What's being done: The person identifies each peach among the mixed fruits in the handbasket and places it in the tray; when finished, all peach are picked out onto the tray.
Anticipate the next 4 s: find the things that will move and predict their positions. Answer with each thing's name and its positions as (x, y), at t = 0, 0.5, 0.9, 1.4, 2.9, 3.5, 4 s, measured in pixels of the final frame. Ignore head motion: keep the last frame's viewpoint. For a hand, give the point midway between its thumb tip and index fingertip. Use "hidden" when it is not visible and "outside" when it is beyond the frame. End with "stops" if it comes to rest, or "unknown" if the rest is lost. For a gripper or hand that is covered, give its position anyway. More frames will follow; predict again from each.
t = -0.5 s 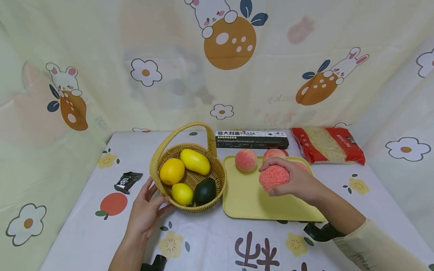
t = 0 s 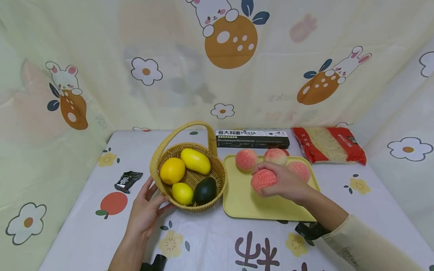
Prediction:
pink peach: (264, 182) (245, 184) (242, 189) stops
right hand: (261, 181) (243, 185) (241, 190) (240, 192) (237, 191) (255, 187) (283, 188)

